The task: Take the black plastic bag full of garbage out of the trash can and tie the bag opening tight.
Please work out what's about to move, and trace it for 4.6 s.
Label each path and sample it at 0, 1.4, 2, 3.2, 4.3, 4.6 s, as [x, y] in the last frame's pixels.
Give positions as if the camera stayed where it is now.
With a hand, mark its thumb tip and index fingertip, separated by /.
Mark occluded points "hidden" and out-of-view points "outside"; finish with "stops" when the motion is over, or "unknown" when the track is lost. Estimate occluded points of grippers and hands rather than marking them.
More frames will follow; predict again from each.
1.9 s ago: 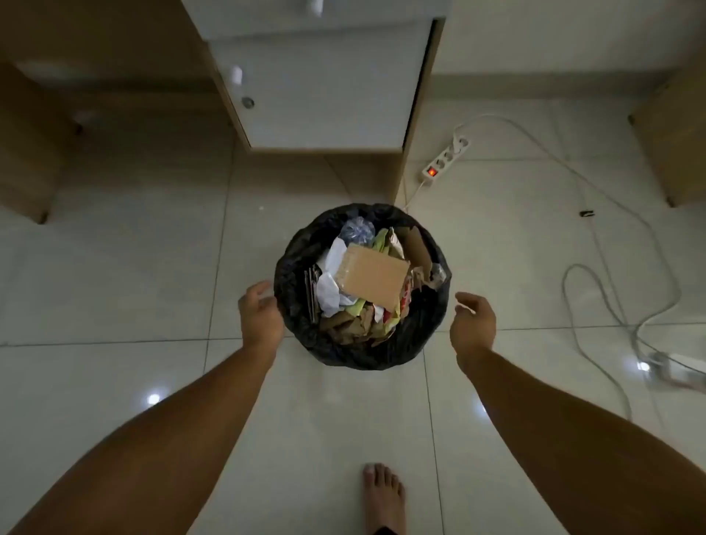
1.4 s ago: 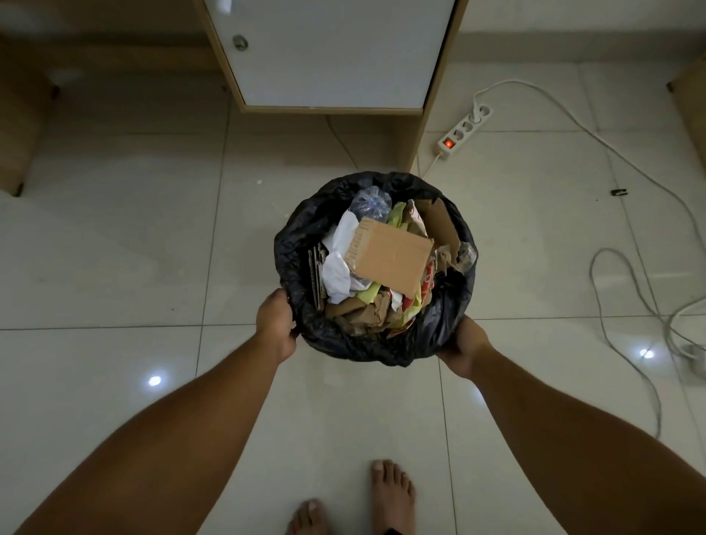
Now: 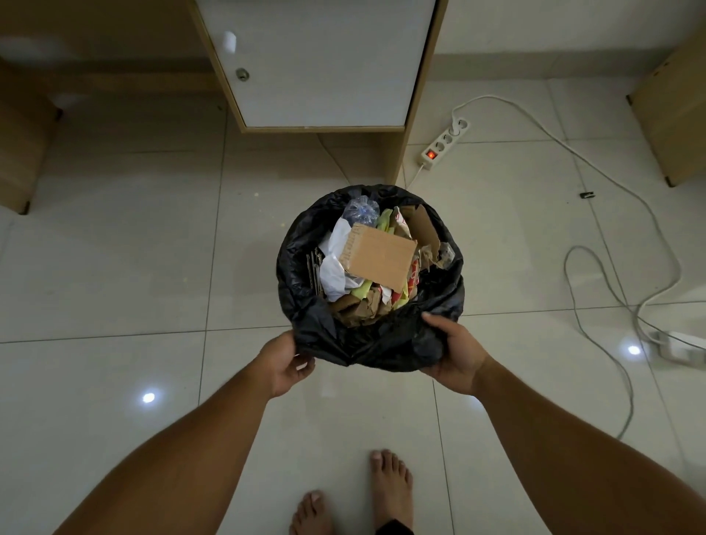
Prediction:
full black garbage bag: [371, 280] [367, 251] [363, 240] [371, 234] [372, 239] [378, 262]
left hand: [309, 336]/[314, 336] [243, 227]/[244, 218] [207, 197]/[214, 181] [189, 167]/[208, 154] [263, 170]/[290, 170] [290, 174]/[302, 183]
right hand: [420, 317]/[403, 318] [487, 204]/[478, 200] [521, 160]/[520, 157] [546, 132]/[600, 131] [490, 185]/[485, 184] [477, 210]/[448, 218]

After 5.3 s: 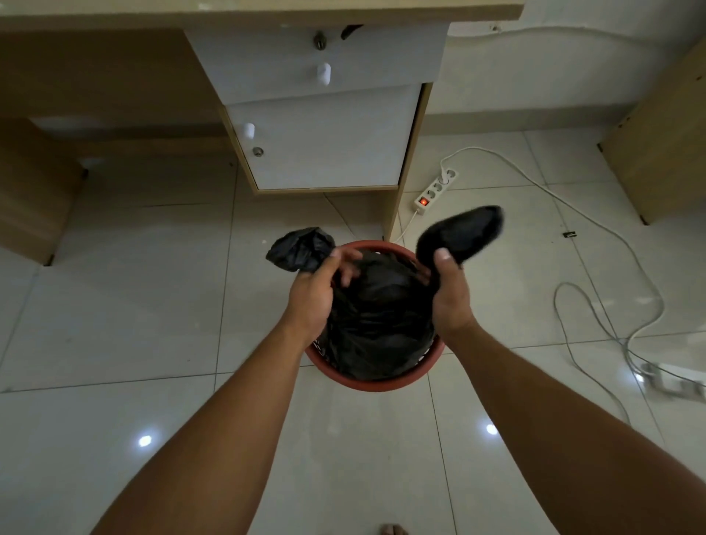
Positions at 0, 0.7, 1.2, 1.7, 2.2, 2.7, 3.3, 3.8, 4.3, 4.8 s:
full black garbage bag: [375, 314] [378, 328] [375, 324] [369, 321] [362, 324] [351, 314] [357, 318] [351, 330] [354, 325] [359, 328]
left hand: [334, 251]/[358, 260] [386, 333]/[394, 305] [360, 267]/[381, 283] [363, 234]/[386, 255] [363, 241]/[360, 282] [343, 273]/[346, 261] [335, 269]/[343, 273] [340, 260]/[367, 277] [335, 256]/[372, 275] [355, 267]/[358, 274]
right hand: [429, 249]/[413, 253] [370, 297]/[371, 282] [389, 271]/[385, 253] [360, 279]/[377, 272] [363, 289]/[369, 269] [365, 282]/[357, 268] [371, 264]/[368, 263] [349, 291]/[343, 281] [359, 261]/[354, 259] [370, 239]/[347, 248]

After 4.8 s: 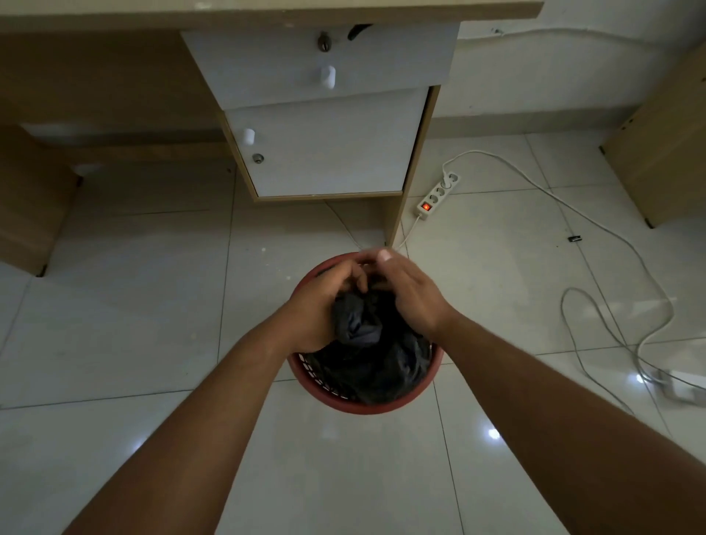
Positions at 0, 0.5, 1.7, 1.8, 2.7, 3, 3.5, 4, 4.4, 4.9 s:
full black garbage bag: [370, 347] [376, 354] [386, 339] [382, 339] [384, 342] [386, 342] [391, 348] [387, 351] [392, 353] [386, 343]
left hand: [365, 282]/[367, 289] [354, 284]/[349, 273] [290, 320]/[302, 336] [283, 316]/[293, 333] [329, 299]/[343, 306] [344, 303]/[358, 315] [375, 284]/[390, 296] [373, 319]/[385, 311] [369, 300]/[366, 301] [363, 293]/[368, 282]
right hand: [380, 251]/[355, 260] [346, 264]/[339, 285] [463, 297]/[464, 308] [458, 298]/[460, 308] [439, 290]/[428, 293] [422, 293]/[413, 290] [378, 293]/[380, 297] [390, 273]/[368, 277] [371, 271]/[362, 302] [405, 261]/[386, 272]

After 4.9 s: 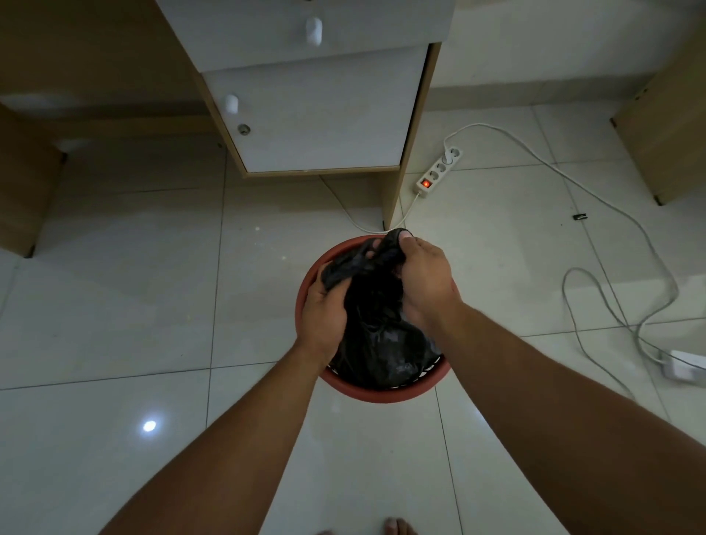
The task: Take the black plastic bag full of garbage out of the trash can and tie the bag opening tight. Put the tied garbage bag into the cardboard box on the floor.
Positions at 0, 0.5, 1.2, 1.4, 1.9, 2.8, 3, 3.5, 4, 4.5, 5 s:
full black garbage bag: [379, 325] [378, 317] [365, 325] [367, 321] [390, 318] [310, 310] [260, 353] outside outside outside outside
left hand: [354, 274]/[361, 262] [318, 295]/[326, 292] [297, 332]/[311, 348] [301, 323]/[314, 342] [301, 315]/[295, 313] [199, 331]/[265, 309] [126, 349]/[222, 318] outside unknown
right hand: [400, 239]/[379, 251] [396, 274]/[420, 260] [380, 301]/[387, 295] [377, 291]/[382, 281] [405, 251]/[414, 252] [302, 38]/[317, 62] [242, 139]/[267, 156] outside unknown

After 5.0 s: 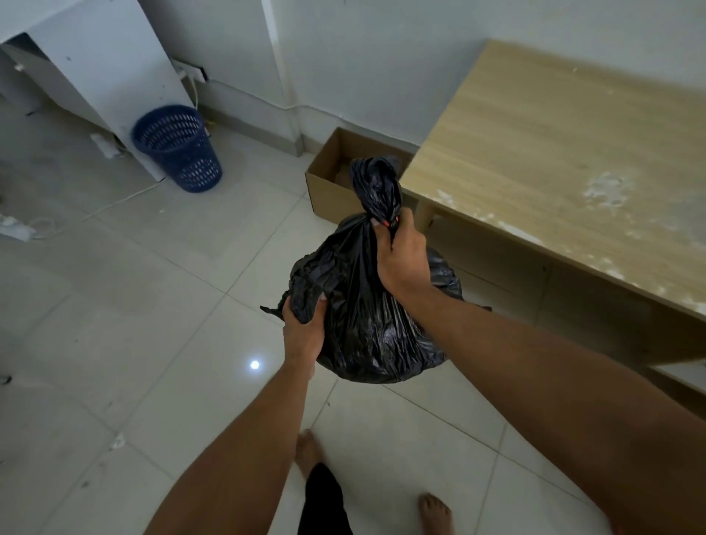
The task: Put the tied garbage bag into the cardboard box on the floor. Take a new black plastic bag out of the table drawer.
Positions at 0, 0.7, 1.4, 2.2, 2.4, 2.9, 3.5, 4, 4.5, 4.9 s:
full black garbage bag: [370, 298] [311, 155] [354, 122] [357, 170] [356, 167] [356, 158] [356, 158] [356, 158] [356, 158] hidden
left hand: [323, 291]/[294, 293] [280, 140]/[268, 161] [335, 114]/[326, 125] [340, 167]/[332, 179] [340, 165]/[334, 171] [343, 105]/[345, 107] [371, 92]/[382, 90] [517, 193]/[530, 181] outside outside
right hand: [379, 221]/[387, 226] [332, 98]/[338, 105] [373, 81]/[377, 88] [369, 153]/[374, 159] [367, 153]/[374, 158] [353, 113]/[379, 114] [357, 128]/[400, 127] [495, 255]/[554, 254] outside outside

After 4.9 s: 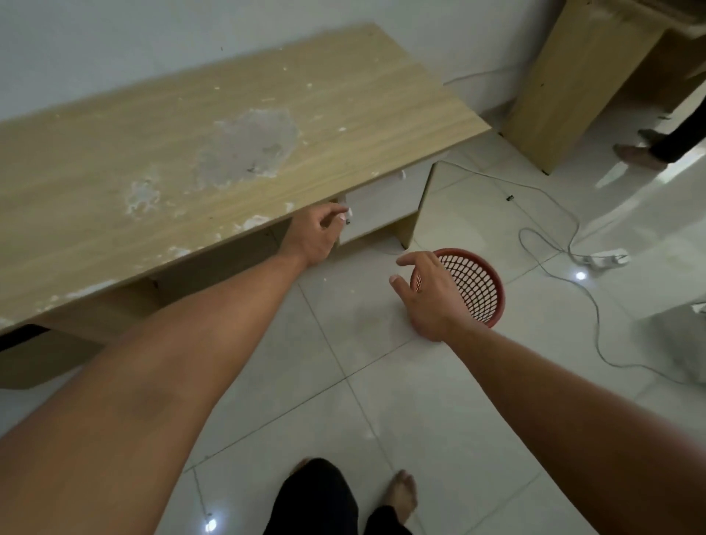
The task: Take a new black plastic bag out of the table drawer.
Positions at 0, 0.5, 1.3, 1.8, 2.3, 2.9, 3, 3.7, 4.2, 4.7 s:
white desk drawer: [392, 183] [392, 183] [373, 194] [405, 193] [418, 203] stops
new folded black plastic bag: hidden hidden hidden hidden [422, 189] [422, 189] [422, 189] [413, 194] [437, 168] [404, 124]
left hand: [343, 216]/[347, 210] [394, 171]/[397, 156] [399, 162]/[393, 146] [401, 163]/[393, 146] [400, 164]/[393, 147] [400, 164]/[393, 147] [400, 164]/[392, 147] [401, 164]/[392, 147] [381, 161]/[369, 145] [377, 169]/[359, 143]
right hand: [393, 276]/[398, 261] [433, 218]/[432, 217] [401, 175]/[401, 170] [416, 197]/[413, 202] [428, 226]/[427, 228] [424, 235]/[423, 232] [425, 236]/[426, 238] [420, 194]/[429, 186] [440, 148]/[434, 153] [416, 131]/[424, 137]

